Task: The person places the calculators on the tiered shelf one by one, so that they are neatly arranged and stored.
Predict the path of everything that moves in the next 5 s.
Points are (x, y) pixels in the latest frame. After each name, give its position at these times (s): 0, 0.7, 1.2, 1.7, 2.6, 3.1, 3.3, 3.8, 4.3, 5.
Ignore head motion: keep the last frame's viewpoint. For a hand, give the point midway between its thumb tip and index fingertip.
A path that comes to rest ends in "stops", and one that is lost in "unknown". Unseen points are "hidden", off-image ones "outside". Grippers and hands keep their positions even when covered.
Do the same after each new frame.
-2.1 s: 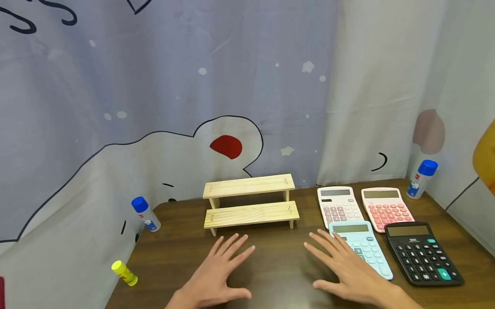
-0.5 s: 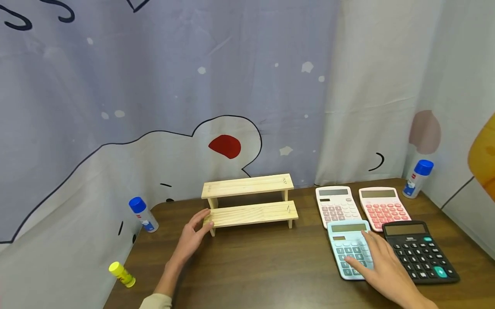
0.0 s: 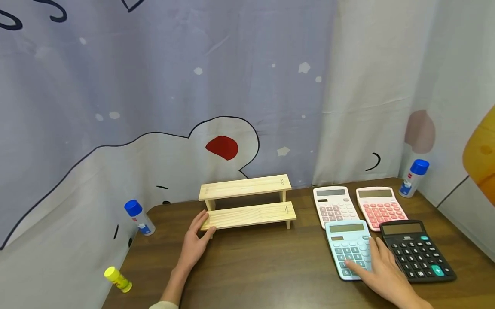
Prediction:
light blue calculator: (353, 248) (352, 247) (350, 246) (350, 245) (334, 225) (317, 209) (307, 201) (285, 186) (264, 185) (239, 179)
right hand: (355, 246) (345, 249) (341, 251) (341, 250) (327, 229) (311, 214) (303, 206) (283, 193) (261, 192) (236, 186)

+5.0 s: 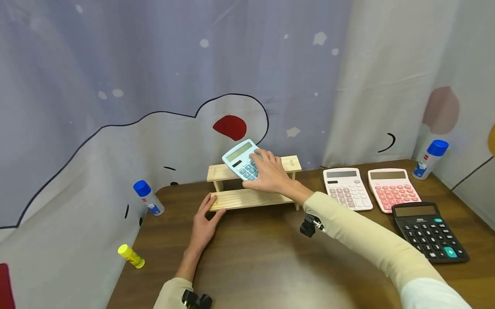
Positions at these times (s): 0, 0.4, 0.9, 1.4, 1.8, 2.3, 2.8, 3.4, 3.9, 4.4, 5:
light blue calculator: (248, 162) (239, 166) stops
right hand: (245, 169) (236, 171) (235, 172) (233, 172) (248, 165) (259, 172) (258, 174) (258, 174) (258, 174) (256, 176) (254, 177)

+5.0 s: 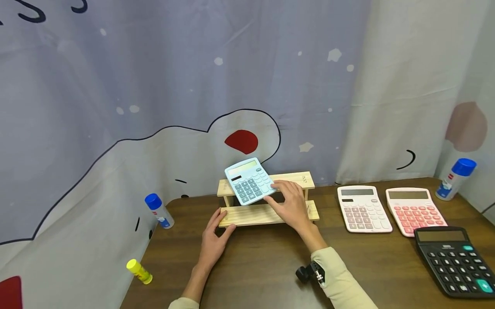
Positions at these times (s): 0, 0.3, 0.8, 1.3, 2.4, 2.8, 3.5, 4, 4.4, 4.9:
right hand: (265, 192) (264, 193) (266, 189) (265, 190) (255, 197) (255, 196) (257, 197) (256, 197) (256, 197) (267, 195)

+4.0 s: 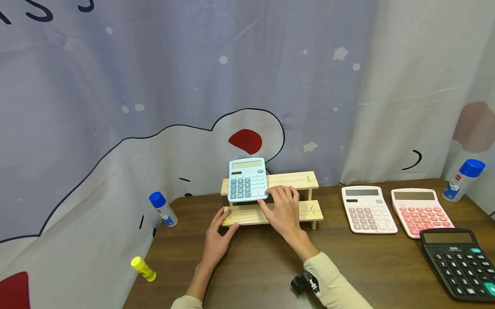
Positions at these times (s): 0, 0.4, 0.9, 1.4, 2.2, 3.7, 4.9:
right hand: (260, 196) (259, 196) (270, 194) (310, 196) (355, 204) (359, 216) (359, 212)

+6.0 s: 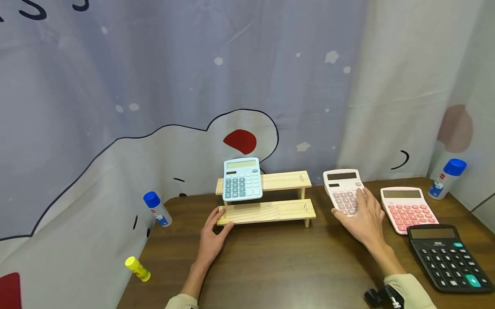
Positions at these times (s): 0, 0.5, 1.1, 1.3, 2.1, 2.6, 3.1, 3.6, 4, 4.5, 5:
white calculator with pale pink keys: (347, 193) (333, 184) (310, 179) (302, 179) (291, 178) (291, 179) (291, 178) (289, 178) (287, 178) stops
right hand: (341, 198) (329, 190) (306, 186) (299, 185) (284, 186) (305, 183) (309, 186) (305, 189) (302, 191) stops

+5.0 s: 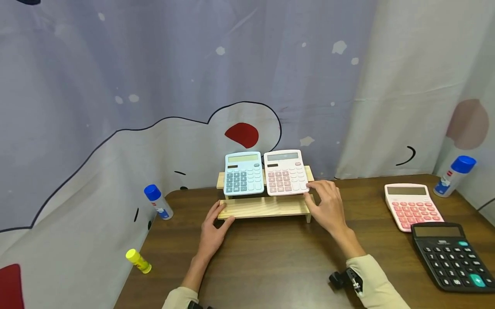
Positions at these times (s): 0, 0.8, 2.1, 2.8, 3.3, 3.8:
right hand: (303, 190) (299, 188) (298, 187) (305, 185) (308, 188) (334, 199)

